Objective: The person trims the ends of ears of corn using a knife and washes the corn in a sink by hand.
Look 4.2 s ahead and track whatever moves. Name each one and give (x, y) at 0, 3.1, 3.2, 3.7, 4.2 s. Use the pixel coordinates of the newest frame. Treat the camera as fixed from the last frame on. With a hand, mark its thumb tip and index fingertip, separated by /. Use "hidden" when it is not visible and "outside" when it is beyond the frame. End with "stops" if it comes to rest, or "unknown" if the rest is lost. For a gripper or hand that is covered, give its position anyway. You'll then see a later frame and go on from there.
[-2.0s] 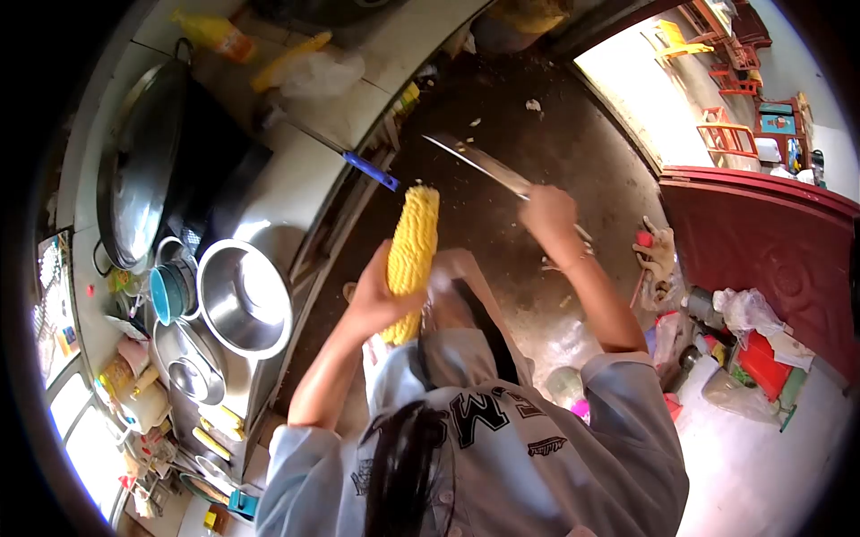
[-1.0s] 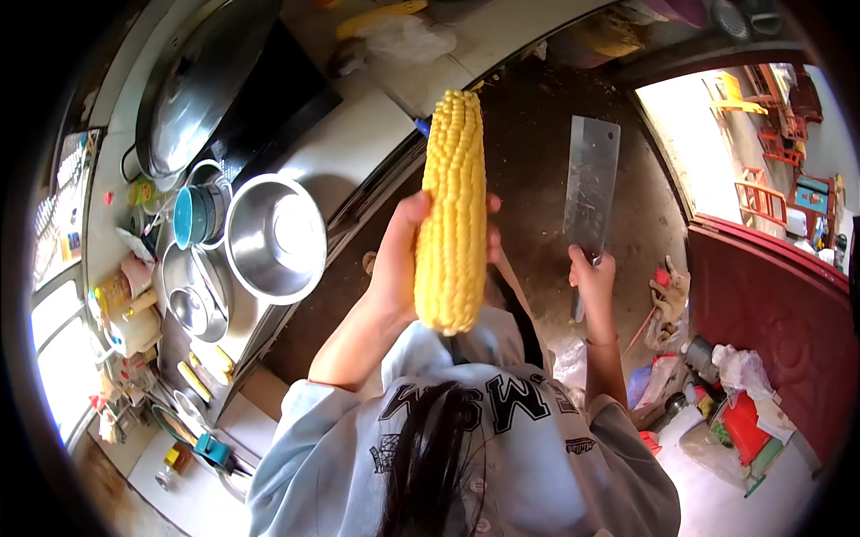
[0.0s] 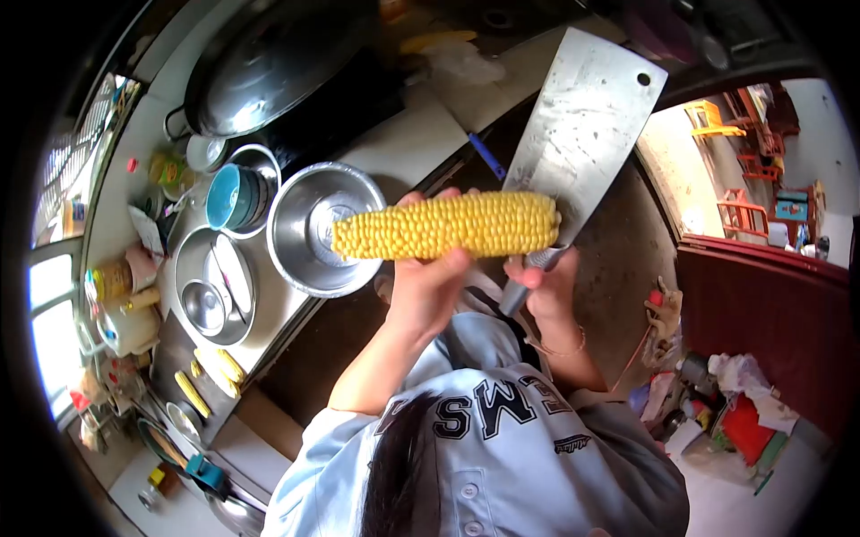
thick yellow ear of corn: (447, 226) (560, 206) (563, 206) (568, 264) (581, 219)
steel cleaver: (578, 141) (537, 242) (538, 246) (618, 168) (626, 211)
left hand: (460, 255)/(430, 191) (537, 282)/(536, 263) (533, 282)/(538, 261) (558, 291)/(555, 273) (582, 254)/(575, 237)
right hand: (527, 272)/(521, 227) (601, 252)/(614, 246) (598, 249)/(610, 245) (623, 216)/(620, 222) (638, 254)/(641, 260)

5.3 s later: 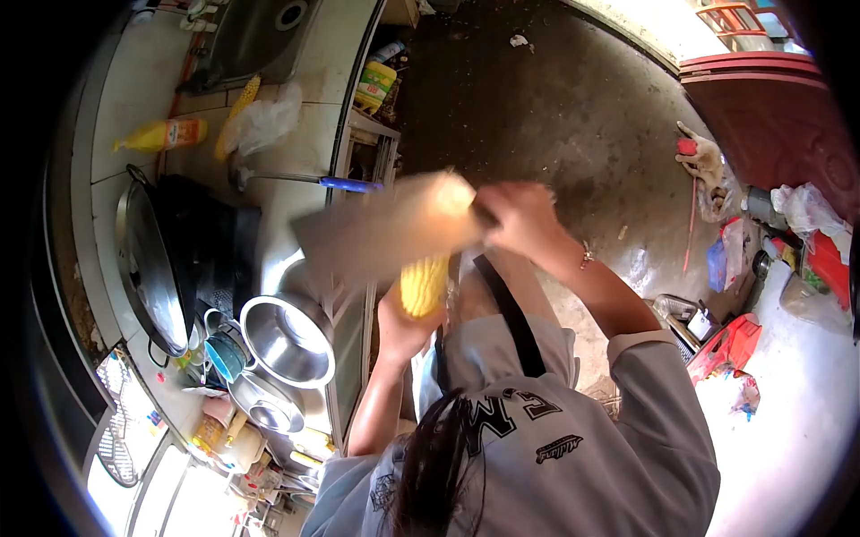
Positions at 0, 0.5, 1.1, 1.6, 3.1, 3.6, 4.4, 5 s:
thick yellow ear of corn: (426, 273) (424, 275) (424, 272) (424, 267) (421, 286) (415, 295) (417, 297) (406, 299)
steel cleaver: (390, 231) (554, 97) (513, 119) (365, 205) (508, 136) (459, 154) (475, 160) (457, 168)
left hand: (440, 311)/(427, 285) (436, 328)/(423, 297) (436, 330)/(425, 301) (435, 319)/(425, 293) (425, 339)/(410, 304) (421, 344)/(406, 312) (423, 360)/(416, 322) (412, 358)/(402, 322)
right hand: (491, 205)/(491, 189) (556, 183)/(561, 213) (498, 243)/(503, 273) (448, 236)/(465, 237) (501, 268)/(497, 299) (469, 264)/(483, 301) (496, 268)/(500, 305) (465, 295)/(471, 325)

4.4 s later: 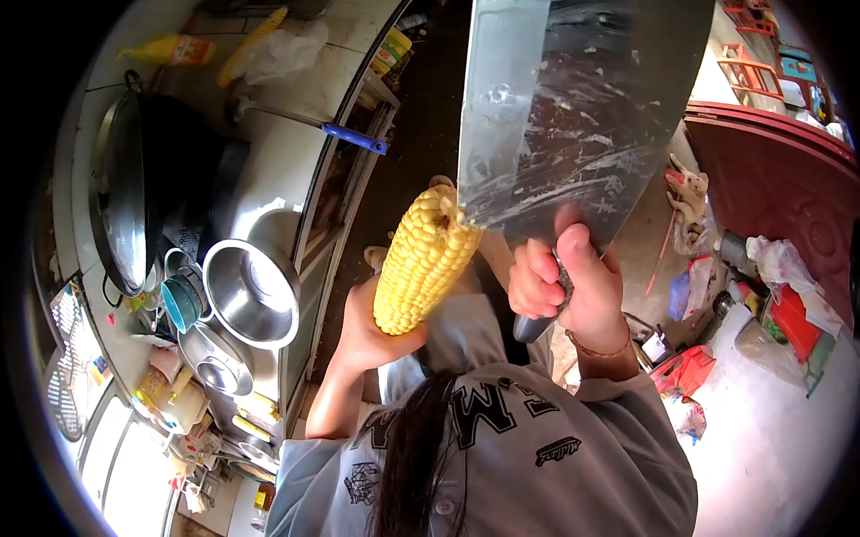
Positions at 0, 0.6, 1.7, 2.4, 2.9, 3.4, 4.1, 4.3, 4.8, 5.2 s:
thick yellow ear of corn: (426, 259) (414, 259) (389, 256) (384, 265) (374, 262) (377, 257) (329, 222) (287, 200) (270, 157) (264, 164)
steel cleaver: (571, 121) (569, 120) (453, 139) (525, 147) (453, 144) (411, 147) (498, 121) (522, 200) (538, 200) (506, 188)
left hand: (422, 329)/(419, 286) (409, 325)/(404, 284) (403, 298)/(371, 273) (397, 302)/(367, 289) (401, 296)/(368, 284) (401, 290)/(365, 269) (360, 267)/(350, 253) (310, 225)/(298, 229) (275, 182)/(255, 179) (237, 57)/(230, 47)
right hand: (574, 228)/(555, 271) (557, 246)/(527, 286) (511, 206)/(500, 276) (459, 296)/(456, 311) (433, 250)/(443, 300) (462, 209)/(458, 289) (524, 153)/(541, 168) (543, 219)/(561, 225) (540, 224)/(548, 238) (515, 212)/(521, 223)

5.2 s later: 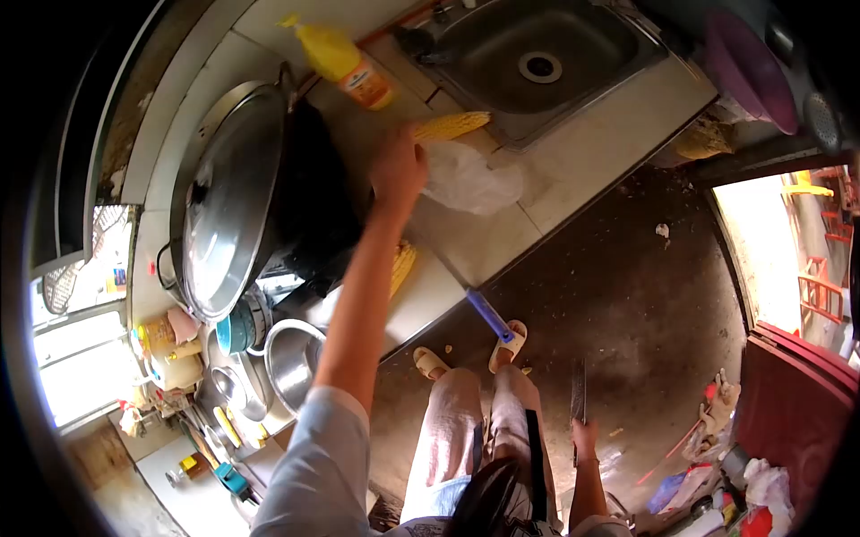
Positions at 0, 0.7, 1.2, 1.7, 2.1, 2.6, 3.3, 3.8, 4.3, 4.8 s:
tapered yellow ear of corn: (446, 128) (433, 104) (530, 195) (591, 335) (613, 392) (617, 422) (622, 368) (598, 376) (532, 275) (530, 272)
steel cleaver: (579, 392) (584, 406) (581, 379) (602, 375) (620, 388) (684, 378) (578, 413) (653, 373) (551, 320) (525, 334)
left hand: (420, 155)/(417, 134) (416, 139)/(394, 107) (496, 243)/(469, 197) (557, 386)/(545, 332) (569, 441)/(575, 381) (581, 455)/(597, 408) (580, 430)/(582, 385) (571, 407)/(572, 372) (513, 309)/(508, 288) (514, 304)/(511, 288)
right hand: (575, 417)/(575, 427) (574, 429)/(571, 440) (565, 403)/(563, 414) (576, 409)/(572, 419) (583, 416)/(579, 422) (633, 435)/(620, 406) (617, 453)/(620, 454) (647, 434)/(655, 431) (530, 344)/(522, 344) (500, 367)/(502, 363)

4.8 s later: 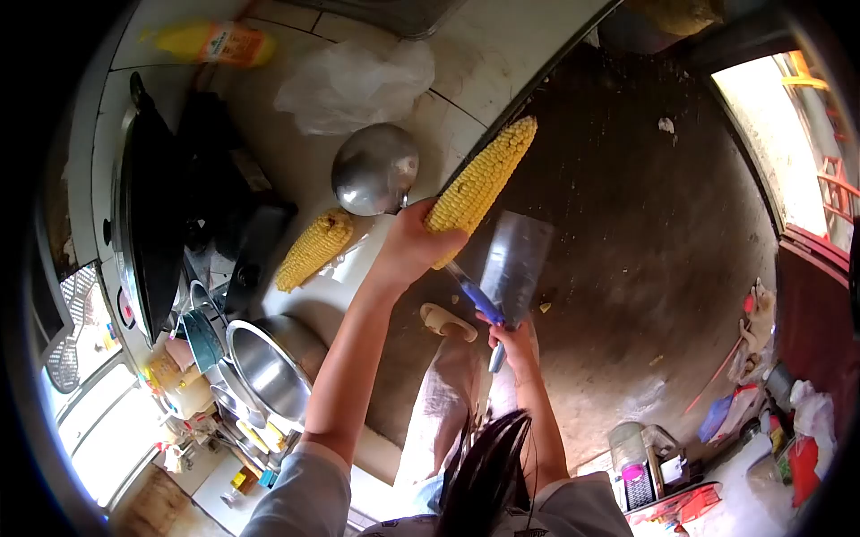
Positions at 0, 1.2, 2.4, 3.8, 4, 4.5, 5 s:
tapered yellow ear of corn: (478, 184) (313, 56) (613, 239) (625, 234) (639, 241) (630, 246) (580, 205)
steel cleaver: (515, 271) (615, 47) (694, 258) (707, 263) (715, 268) (717, 262) (711, 248)
metal ladle with blue handle: (441, 260) (373, 107) (383, 115) stops
left hand: (461, 237)/(458, 214) (313, 88)/(326, 80) (595, 287)/(579, 237) (606, 288)/(593, 237) (612, 299)/(605, 241) (599, 302)/(598, 248) (568, 266)/(546, 221)
right hand: (490, 321)/(493, 315) (589, 109)/(590, 126) (675, 319)/(676, 329) (636, 294)/(634, 298) (648, 277)/(645, 279) (639, 273)/(638, 272) (656, 278)/(654, 271)

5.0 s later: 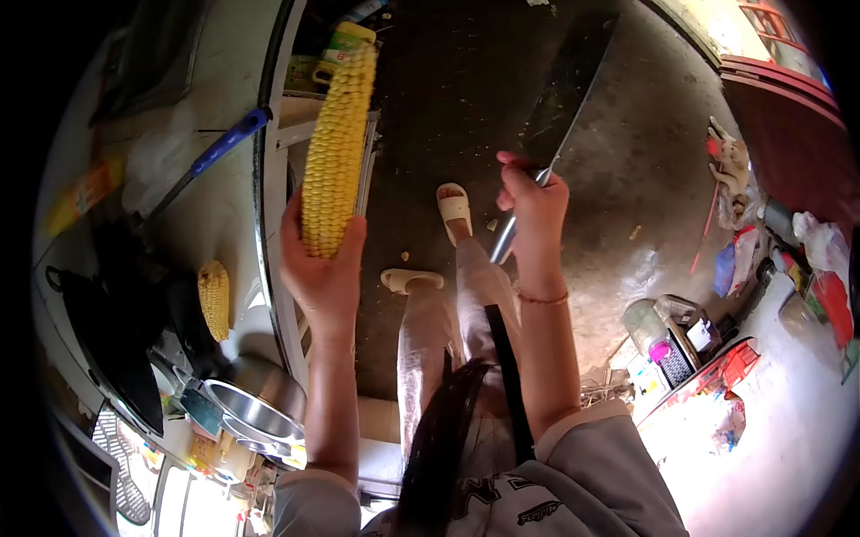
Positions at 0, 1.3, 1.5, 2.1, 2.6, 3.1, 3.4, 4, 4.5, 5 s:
tapered yellow ear of corn: (337, 150) (390, 221) (431, 196) (446, 199) (417, 286) (364, 320) (285, 313) (222, 342) (218, 377) (225, 402)
steel cleaver: (570, 97) (568, 152) (557, 194) (549, 171) (639, 180) (617, 225) (599, 209) (539, 222) (493, 337) (227, 505)
left hand: (355, 218)/(311, 189) (413, 277)/(413, 220) (418, 251)/(391, 213) (428, 252)/(412, 215) (419, 349)/(423, 256) (338, 407)/(402, 291) (231, 331)/(327, 228) (182, 355)/(222, 268) (193, 382)/(217, 343) (198, 415)/(210, 353)
right hand: (506, 167)/(502, 159) (569, 246)/(572, 260) (572, 262)/(577, 274) (580, 221)/(591, 233) (603, 276)/(603, 294) (588, 312)/(594, 327) (561, 309)/(565, 327) (515, 325)/(519, 346) (451, 428)/(449, 429) (308, 521)/(308, 493)

